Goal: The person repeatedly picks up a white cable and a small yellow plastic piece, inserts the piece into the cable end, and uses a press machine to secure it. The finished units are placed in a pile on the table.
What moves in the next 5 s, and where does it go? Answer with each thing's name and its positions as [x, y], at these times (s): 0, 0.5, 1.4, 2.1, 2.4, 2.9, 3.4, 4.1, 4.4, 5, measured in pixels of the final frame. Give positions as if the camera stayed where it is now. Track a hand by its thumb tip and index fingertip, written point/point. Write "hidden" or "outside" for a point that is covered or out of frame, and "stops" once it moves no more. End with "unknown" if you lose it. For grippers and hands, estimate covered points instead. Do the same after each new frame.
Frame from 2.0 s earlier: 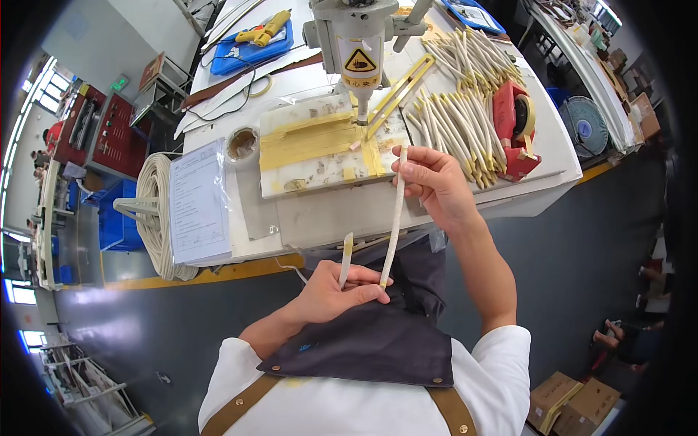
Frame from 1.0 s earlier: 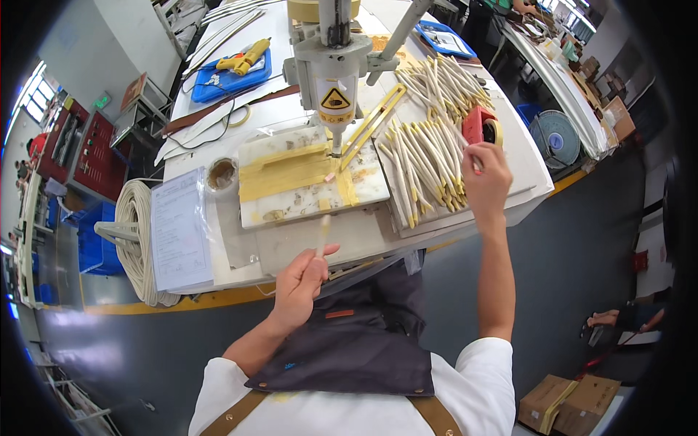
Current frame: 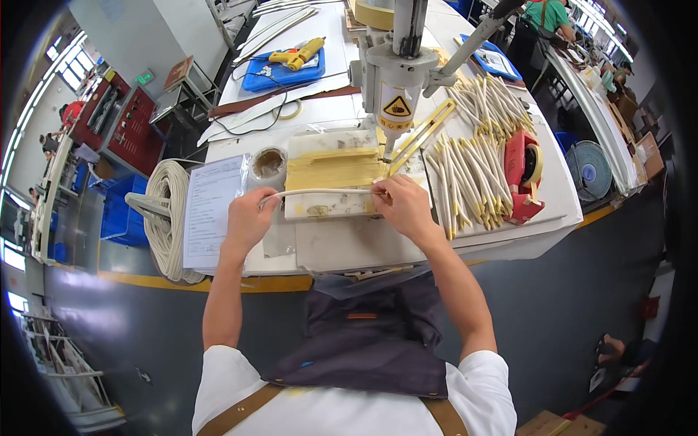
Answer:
long white cord: [311, 191] [315, 195] [369, 259] [427, 250] [423, 252] [432, 270] [436, 270] [433, 288] [441, 296] [438, 286]
strip of yellow tape: hidden hidden hidden [526, 215] [531, 204] [420, 291] [416, 282] [413, 304] [416, 311] [418, 288]
left hand: [274, 199]/[272, 193] [281, 206]/[281, 199] [321, 271]/[327, 272] [385, 278]/[394, 275] [385, 276]/[396, 272] [406, 286]/[414, 271] [405, 289]/[413, 275] [418, 308]/[413, 297] [420, 317]/[414, 309] [411, 306]/[412, 308]
right hand: [377, 197]/[378, 192] [379, 197]/[380, 192] [531, 192]/[529, 200] [530, 217]/[521, 215] [531, 216]/[524, 220] [423, 295]/[433, 296] [418, 290]/[427, 291] [423, 303]/[431, 293] [425, 299]/[423, 292] [423, 284]/[428, 246]

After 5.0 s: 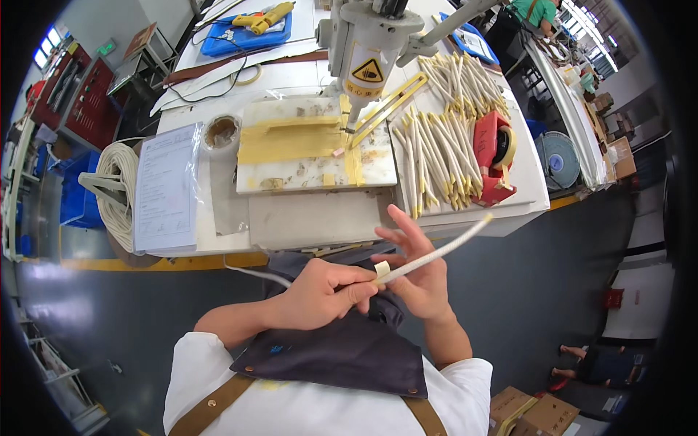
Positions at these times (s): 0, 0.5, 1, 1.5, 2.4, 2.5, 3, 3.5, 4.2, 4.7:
long white cord: [404, 269] [395, 266] [381, 248] [384, 237] [369, 226] [367, 221] [331, 164] [331, 153] stops
strip of yellow tape: [382, 271] [370, 269] [367, 259] [363, 249] [352, 240] [345, 236] [318, 171] [328, 154] [345, 147] [350, 143]
left hand: [374, 290]/[375, 292] [358, 276]/[362, 259] [359, 268]/[356, 271] [351, 261]/[350, 244] [342, 253]/[347, 244] [331, 247]/[336, 237] [298, 188]/[298, 176] [302, 175]/[306, 167] [319, 169]/[320, 162] [321, 165]/[321, 160]
right hand: [387, 267]/[393, 226] [377, 277]/[379, 260] [374, 254]/[384, 238] [359, 258]/[358, 246] [387, 211]/[377, 206] [402, 190]/[391, 186] [389, 125]/[386, 131] [375, 114]/[383, 117] [375, 124]/[381, 109] [374, 124]/[379, 117]

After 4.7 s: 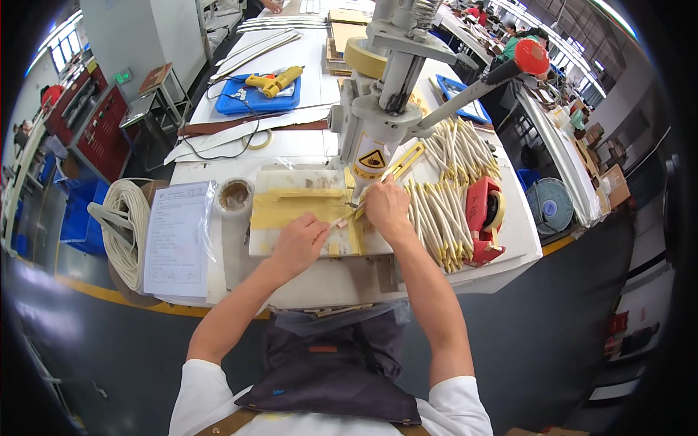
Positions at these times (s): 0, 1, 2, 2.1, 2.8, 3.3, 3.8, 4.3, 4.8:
long white cord: [339, 220] [335, 224] [304, 213] [302, 211] [285, 277] [255, 233] [262, 229] [260, 227] [263, 258]
short white cord piece with yellow tips: hidden hidden [381, 184] [377, 183] [365, 311] [314, 301] [315, 295] [314, 289] [445, 253]
press lever with red knob: [476, 88] [473, 154] [466, 93] stops
left hand: [326, 233]/[327, 228] [329, 233]/[329, 228] [308, 222]/[305, 207] [306, 221]/[304, 205] [333, 292]/[336, 269] [289, 240]/[292, 250] [288, 232]/[299, 244] [285, 230]/[294, 242] [257, 242]/[287, 240]
right hand: [375, 192]/[379, 186] [553, 189]/[519, 189] [370, 214]/[363, 203] [362, 213]/[355, 203] [341, 294]/[349, 274] [345, 338]/[322, 327] [345, 335]/[318, 320] [342, 339]/[334, 321] [443, 267]/[439, 263]

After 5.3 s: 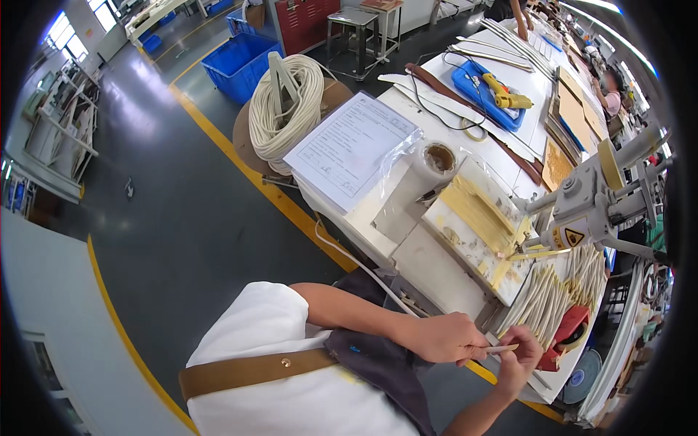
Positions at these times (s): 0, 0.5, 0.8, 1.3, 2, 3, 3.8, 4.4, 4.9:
long white cord: [420, 318] [449, 288] [453, 223] [452, 225] [443, 209] [482, 330] stops
strip of yellow tape: hidden hidden hidden hidden hidden [542, 365] [487, 365] [464, 331] [465, 330]
left hand: [484, 355]/[474, 357] [417, 271]/[423, 260] [431, 204]/[433, 199] [422, 201]/[424, 196] [408, 199]/[408, 198] [452, 324]/[452, 326] [471, 328]/[474, 327] [460, 330]/[466, 325] [459, 330]/[468, 323]
right hand: [506, 346]/[513, 333] [506, 327]/[511, 328] [487, 272]/[494, 266] [483, 266]/[490, 263] [542, 318]/[555, 311] [539, 373]/[532, 368] [518, 368]/[507, 368] [467, 337]/[467, 344] [467, 337]/[468, 347]

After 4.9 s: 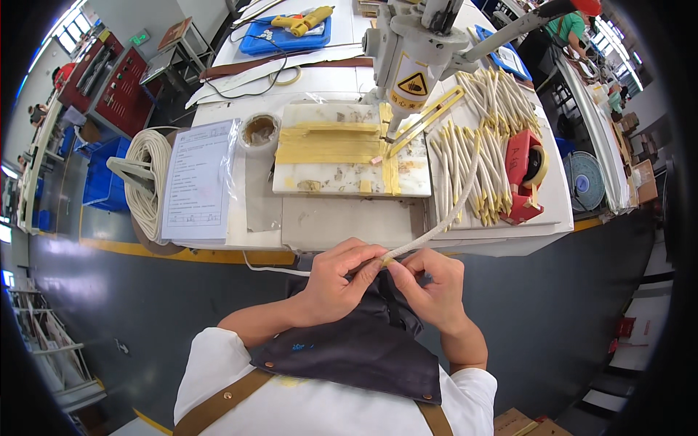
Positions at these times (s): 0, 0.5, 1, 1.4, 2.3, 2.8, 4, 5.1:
long white cord: [412, 245] [413, 243] [413, 253] [420, 263] [436, 273] [424, 265] [420, 257] [377, 199]
strip of yellow tape: [386, 261] [387, 256] [387, 267] [392, 274] [414, 284] [401, 269] [398, 266] [367, 206]
left hand: [379, 265]/[384, 251] [379, 264]/[385, 250] [379, 262]/[384, 261] [392, 281]/[389, 268] [401, 293]/[404, 276] [386, 279]/[390, 257] [397, 277]/[391, 274] [339, 229]/[340, 227]
right hand: [392, 265]/[405, 272] [394, 262]/[407, 269] [393, 270]/[412, 273] [405, 269]/[413, 265] [406, 262]/[410, 237] [401, 282]/[400, 263] [399, 276]/[396, 262] [429, 157]/[422, 151]

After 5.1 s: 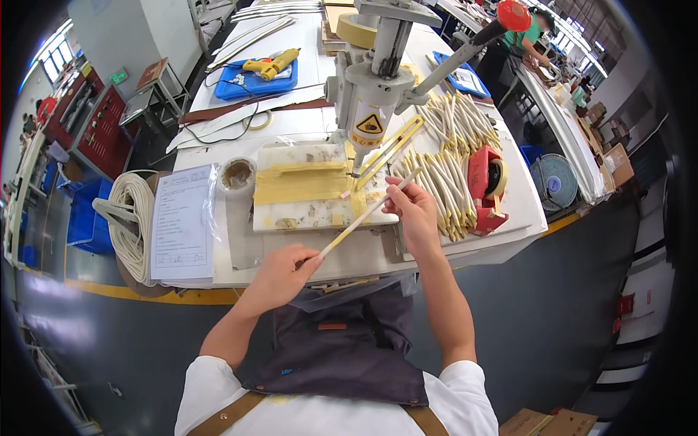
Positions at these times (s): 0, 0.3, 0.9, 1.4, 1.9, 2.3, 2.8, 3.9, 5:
long white cord: [349, 230] [341, 205] [340, 199] [347, 192] [347, 191] [347, 191] [347, 188] [347, 186] [327, 195]
strip of yellow tape: [340, 238] [333, 212] [347, 193] [353, 187] [354, 185] [354, 186] [353, 184] [353, 182] hidden
press lever with red knob: [462, 56] [462, 56] [462, 56] [462, 56] [462, 56] [462, 56] [462, 56] [462, 56] [480, 88]
left hand: [317, 260]/[318, 259] [318, 231]/[317, 227] [321, 217]/[322, 211] [319, 216]/[327, 205] [317, 215]/[330, 199] [322, 212]/[336, 196] [328, 205]/[338, 196] [332, 203]/[337, 195] [330, 200]/[330, 190]
right hand: [392, 186]/[386, 181] [384, 166]/[387, 168] [372, 166]/[381, 159] [373, 169]/[384, 159] [373, 169]/[379, 146] [371, 170]/[375, 149] [371, 168]/[373, 149] [376, 158]/[379, 145] [539, 82]/[507, 70]

